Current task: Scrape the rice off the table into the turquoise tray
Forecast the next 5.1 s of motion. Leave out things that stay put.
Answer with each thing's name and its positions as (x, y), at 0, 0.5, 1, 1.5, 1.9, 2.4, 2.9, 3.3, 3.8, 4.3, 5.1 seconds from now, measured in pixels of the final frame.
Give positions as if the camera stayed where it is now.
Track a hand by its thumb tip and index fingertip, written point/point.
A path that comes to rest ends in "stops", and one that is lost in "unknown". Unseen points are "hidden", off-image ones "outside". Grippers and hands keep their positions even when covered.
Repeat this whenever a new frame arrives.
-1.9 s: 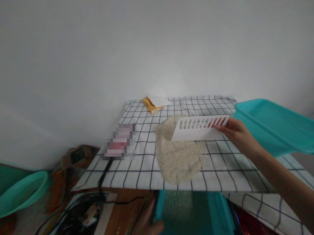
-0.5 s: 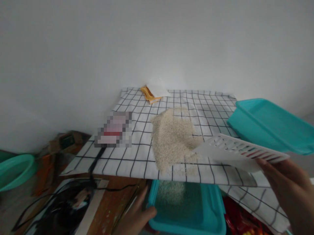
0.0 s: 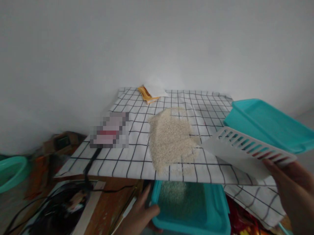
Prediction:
white slotted plastic scraper: (245, 153) (234, 163) (245, 157) (235, 161) (228, 163) (229, 173) (229, 158) (223, 174) (226, 160) (217, 171) (215, 166)
turquoise tray containing rice: (189, 206) (188, 206) (185, 206) (185, 207) (183, 205) (183, 203) (183, 202) (181, 202) (180, 201) (176, 197) (173, 195)
left hand: (158, 206)/(153, 182) (157, 206)/(152, 183) (155, 206)/(151, 184) (155, 208)/(151, 184) (154, 206)/(150, 183) (154, 205)/(150, 183) (155, 205)/(148, 182) (154, 203)/(148, 182) (154, 204)/(149, 180) (149, 201)/(148, 179) (149, 197)/(148, 178)
right hand: (262, 162)/(262, 150) (253, 170)/(248, 160) (268, 168)/(266, 155) unknown

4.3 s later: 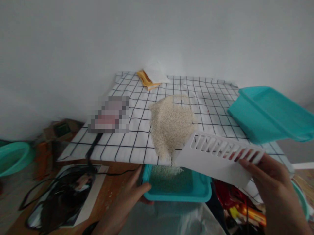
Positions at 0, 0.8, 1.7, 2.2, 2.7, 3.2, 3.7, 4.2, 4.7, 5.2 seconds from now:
white slotted plastic scraper: (218, 158) (217, 153) (216, 155) (214, 154) (214, 152) (211, 149) (215, 160) (215, 163) (218, 162) (211, 162)
pile of white rice: (171, 127) (171, 125) (169, 126) (169, 127) (168, 127) (169, 125) (169, 120) (169, 118) (168, 120) (170, 122)
left hand: (152, 183)/(150, 165) (151, 181)/(149, 163) (154, 183)/(152, 165) (154, 182)/(147, 164) (154, 184)/(148, 167) (151, 186)/(144, 170) (151, 200)/(149, 173) (150, 192)/(148, 169) (150, 185)/(150, 171) (148, 181)/(146, 168)
right hand: (239, 158)/(234, 151) (236, 156)/(232, 147) (237, 156)/(233, 149) (234, 156)/(230, 149) (233, 154)/(228, 147) (227, 151)/(224, 145) (235, 167)/(231, 158) (235, 175)/(230, 167) (239, 170)/(235, 162) (232, 163)/(231, 152)

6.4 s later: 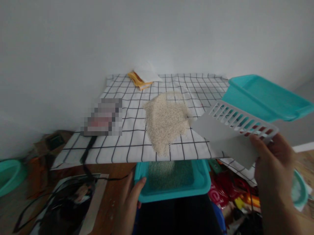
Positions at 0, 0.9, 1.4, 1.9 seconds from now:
white slotted plastic scraper: (234, 133) (227, 143) (223, 134) (220, 126)
right hand: (253, 135)/(255, 127) (248, 146)/(248, 137) unknown

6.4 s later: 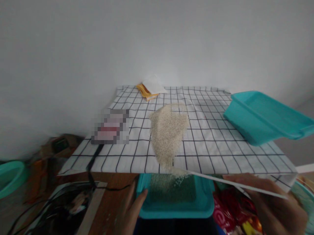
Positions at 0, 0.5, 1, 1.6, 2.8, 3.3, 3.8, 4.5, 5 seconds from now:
white slotted plastic scraper: (226, 181) (227, 123) (216, 118) (214, 139) (220, 110) (203, 104) (204, 118) (206, 134) (208, 144)
right hand: (249, 191)/(238, 187) (245, 134)/(244, 134) (229, 123)/(227, 122) (230, 143)/(228, 136) (233, 119)/(232, 119) (213, 107)/(212, 107) (218, 121)/(215, 120) (221, 139)/(217, 136) (223, 152)/(219, 149)

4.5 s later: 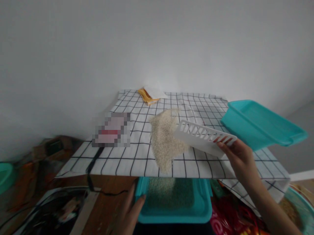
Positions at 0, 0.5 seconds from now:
white slotted plastic scraper: (204, 138) (206, 149)
left hand: (139, 196)/(140, 189) (139, 191)/(138, 180)
right hand: (218, 143)/(215, 141) (221, 156)/(217, 153)

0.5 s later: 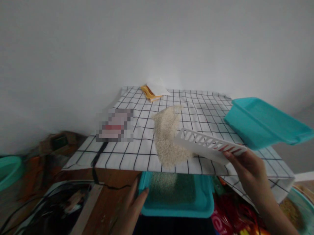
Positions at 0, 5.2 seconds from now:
white slotted plastic scraper: (210, 146) (190, 113)
right hand: (224, 153)/(220, 150) (201, 114)/(199, 114)

